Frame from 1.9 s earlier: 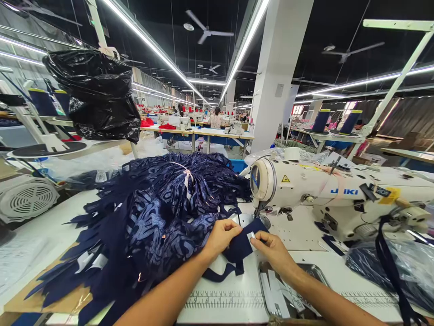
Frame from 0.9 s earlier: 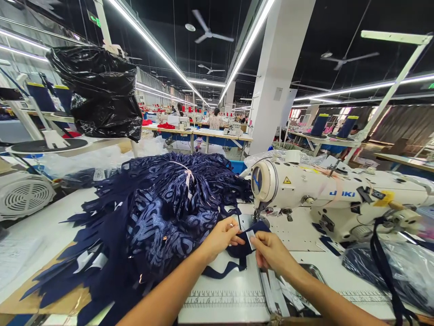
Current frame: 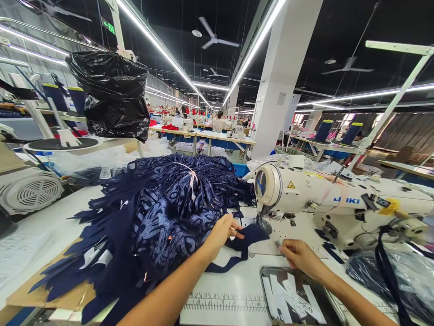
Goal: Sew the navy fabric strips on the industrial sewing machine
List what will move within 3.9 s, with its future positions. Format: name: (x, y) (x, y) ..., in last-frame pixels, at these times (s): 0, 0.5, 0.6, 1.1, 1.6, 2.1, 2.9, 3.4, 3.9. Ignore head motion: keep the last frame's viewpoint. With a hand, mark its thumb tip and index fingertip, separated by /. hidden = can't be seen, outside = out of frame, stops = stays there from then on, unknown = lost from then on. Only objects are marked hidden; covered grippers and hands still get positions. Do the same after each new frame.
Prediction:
navy fabric piece with strap: (248, 237) (236, 250) (238, 252) (244, 247) (242, 258) (243, 260) (243, 262) stops
left hand: (235, 212)/(234, 227) (226, 209)/(233, 224) (228, 212)/(235, 226) (242, 231)/(241, 214) (251, 233)/(246, 228) (251, 231)/(242, 229) (252, 233)/(243, 231) (250, 228)/(246, 231) (248, 226)/(245, 230)
right hand: (277, 247)/(287, 260) (254, 248)/(253, 264) (248, 246)/(250, 261) (252, 245)/(259, 255) (247, 256)/(259, 264) (256, 251)/(254, 248) (279, 246)/(277, 253) (251, 251)/(244, 254) (249, 258)/(246, 272)

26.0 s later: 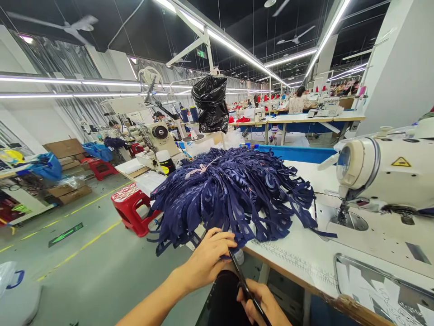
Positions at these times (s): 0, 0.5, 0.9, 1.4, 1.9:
black scissors: (245, 288) (244, 280) (246, 280) (249, 275) (237, 261)
left hand: (226, 256)/(229, 264) (221, 254)/(231, 238) (222, 242)/(226, 246) (223, 226)/(218, 227) (221, 222)/(214, 223)
right hand: (247, 304)/(240, 309) (247, 292)/(237, 296) (247, 289)/(239, 292) (244, 282)/(240, 293) (244, 268)/(234, 276)

